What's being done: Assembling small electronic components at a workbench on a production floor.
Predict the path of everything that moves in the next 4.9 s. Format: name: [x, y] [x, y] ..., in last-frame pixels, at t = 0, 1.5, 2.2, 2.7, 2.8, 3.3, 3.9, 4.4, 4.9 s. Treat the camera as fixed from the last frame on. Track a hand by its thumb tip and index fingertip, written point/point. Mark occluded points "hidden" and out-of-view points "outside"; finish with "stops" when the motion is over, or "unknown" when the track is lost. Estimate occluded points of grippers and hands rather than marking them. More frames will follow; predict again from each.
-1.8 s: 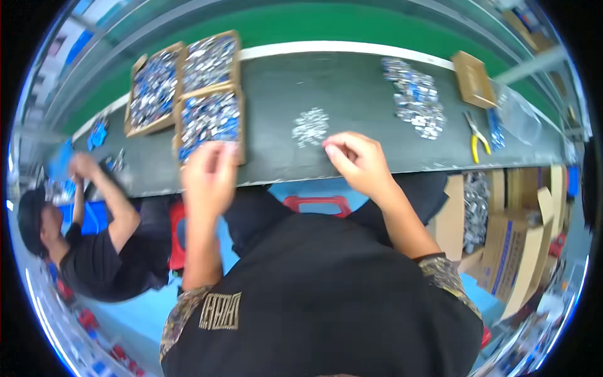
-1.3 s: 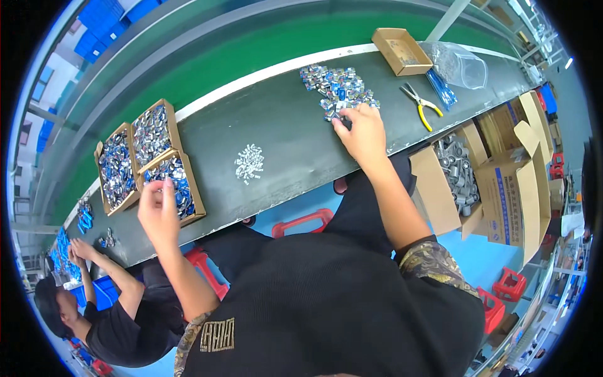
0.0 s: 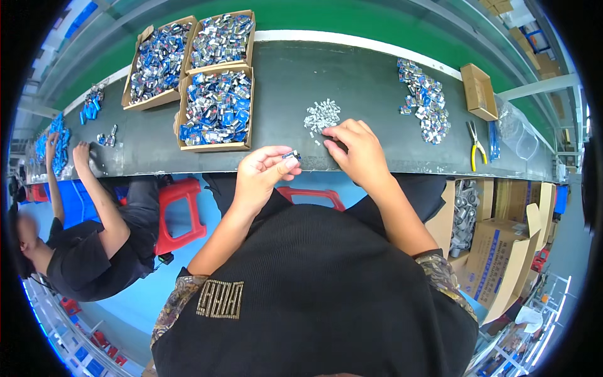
small blue and silver electronic module: [292, 156] [312, 167] [312, 181] [313, 185] [315, 183] [311, 179] [313, 179] [314, 177] [305, 170]
left hand: [290, 160]/[291, 153] [311, 173]/[311, 166] [308, 187]/[308, 183] [309, 187]/[310, 190] [306, 188]/[310, 195] [306, 189]/[309, 200] [309, 189]/[309, 197] [310, 187]/[308, 194] [301, 175]/[299, 169]
right hand: [330, 144]/[330, 137] [327, 166]/[321, 165] [317, 192]/[314, 196] [319, 192]/[319, 202] [321, 190]/[321, 199] [317, 187]/[318, 195] [320, 188]/[321, 195] stops

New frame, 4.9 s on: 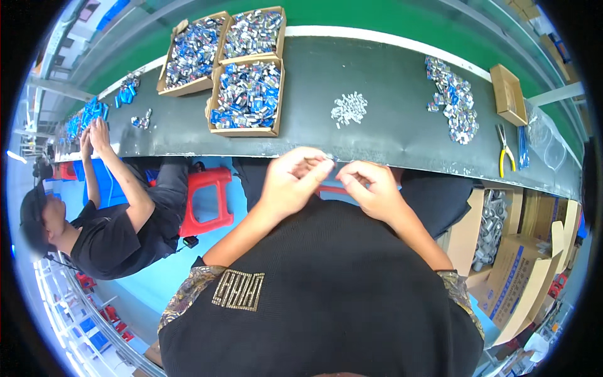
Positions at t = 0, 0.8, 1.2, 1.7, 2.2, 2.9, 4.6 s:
small blue and silver electronic module: hidden [429, 109] [363, 139] [318, 138] [328, 140] [340, 150] [343, 168]
left hand: [324, 162]/[323, 156] [327, 135]/[325, 134] [354, 140]/[360, 138] [309, 135]/[317, 133] [322, 142]/[326, 136] [337, 157]/[339, 147] [338, 174]/[338, 176]
right hand: [345, 178]/[346, 181] [431, 115]/[436, 103] [360, 149]/[364, 128] [364, 133]/[366, 125] [361, 130]/[363, 124] [354, 145]/[348, 147] [346, 177]/[347, 186]

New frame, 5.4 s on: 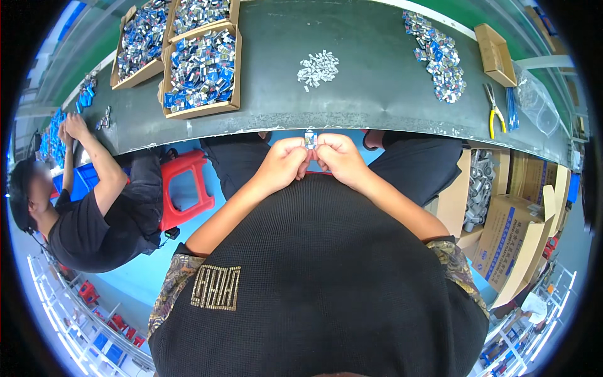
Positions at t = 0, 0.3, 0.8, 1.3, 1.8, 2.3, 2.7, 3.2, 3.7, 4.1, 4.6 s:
small blue and silver electronic module: hidden hidden hidden hidden hidden [432, 93] [417, 97] [348, 125] [291, 134] [283, 131] [287, 119]
left hand: [306, 149]/[306, 163] [307, 149]/[308, 157] [305, 147]/[308, 155] [255, 114]/[252, 113] [156, 75]/[160, 82] [308, 107]/[313, 102] [367, 111]/[366, 110] [343, 108]/[346, 116] [279, 121]/[290, 126] [272, 125]/[285, 126] [285, 126]/[290, 116]
right hand: [317, 148]/[319, 158] [316, 148]/[319, 158] [316, 146]/[317, 155] [326, 149]/[324, 153] [427, 99]/[425, 96] [435, 98]/[441, 92] [417, 105]/[426, 93] [353, 115]/[350, 112] [319, 97]/[319, 89] [316, 97]/[316, 89] [302, 109]/[301, 110]

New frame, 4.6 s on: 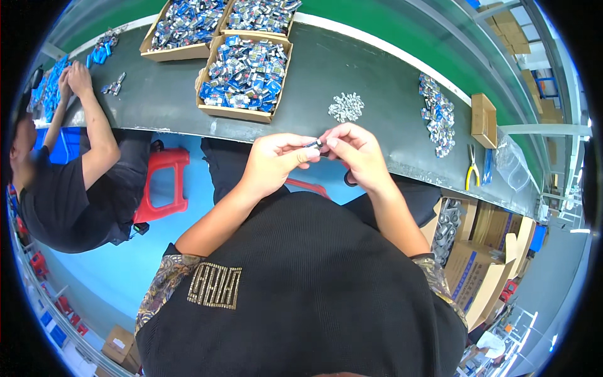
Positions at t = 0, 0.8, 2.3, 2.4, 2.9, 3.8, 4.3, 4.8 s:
small blue and silver electronic module: [314, 144] [335, 156] [322, 170] [321, 169] [321, 168] [321, 167] [323, 153] hidden
left hand: [312, 150]/[315, 142] [332, 165]/[334, 156] [316, 179]/[316, 190] [316, 178]/[316, 189] [316, 175]/[317, 185] [318, 174]/[323, 181] [320, 158]/[315, 157] [244, 39]/[232, 41]
right hand: [330, 139]/[328, 140] [349, 156]/[346, 155] [328, 178]/[325, 187] [328, 178]/[324, 187] [325, 176]/[322, 186] [326, 175]/[323, 182] [334, 170]/[335, 173] [425, 147]/[418, 149]

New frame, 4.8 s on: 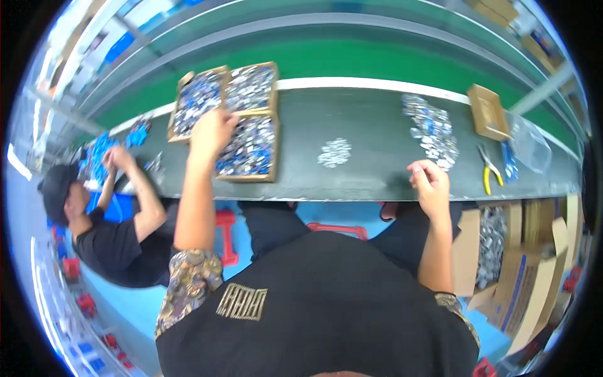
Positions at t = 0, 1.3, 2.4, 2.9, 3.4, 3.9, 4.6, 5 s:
small blue and silver electronic module: hidden [327, 185] [314, 184] [315, 182] [329, 185] [332, 188] [328, 201] [321, 210]
left hand: [237, 120]/[229, 122] [321, 185]/[324, 181] [304, 183]/[311, 182] [306, 182]/[312, 182] [325, 194]/[325, 184] [331, 196]/[331, 187] [321, 209]/[322, 203] [316, 217]/[317, 213]
right hand: [415, 166]/[410, 169] [354, 176]/[352, 161] [356, 155]/[358, 151] [364, 160]/[364, 156] [343, 181]/[336, 180] [347, 184]/[341, 185] [339, 200]/[334, 194] [325, 221]/[324, 229]

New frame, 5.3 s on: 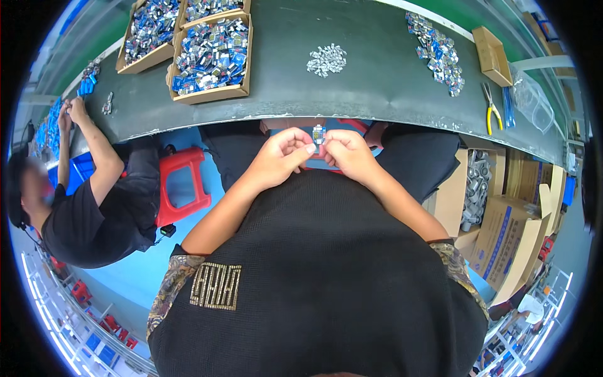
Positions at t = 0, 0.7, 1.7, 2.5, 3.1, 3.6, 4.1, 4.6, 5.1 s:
small blue and silver electronic module: hidden hidden hidden hidden [439, 87] [316, 85] [297, 80] [299, 82] [328, 92]
left hand: [310, 145]/[311, 146] [311, 143]/[311, 153] [315, 143]/[314, 152] [214, 53]/[203, 58] [329, 89]/[331, 101] [313, 85]/[315, 83] [290, 75]/[295, 74] [293, 76]/[299, 76] [327, 100]/[329, 83]
right hand: [325, 144]/[323, 154] [324, 142]/[323, 152] [324, 144]/[324, 154] [437, 82]/[437, 82] [435, 94]/[445, 87] [360, 75]/[358, 60] [348, 56]/[349, 52] [368, 66]/[368, 59] [348, 92]/[351, 90]

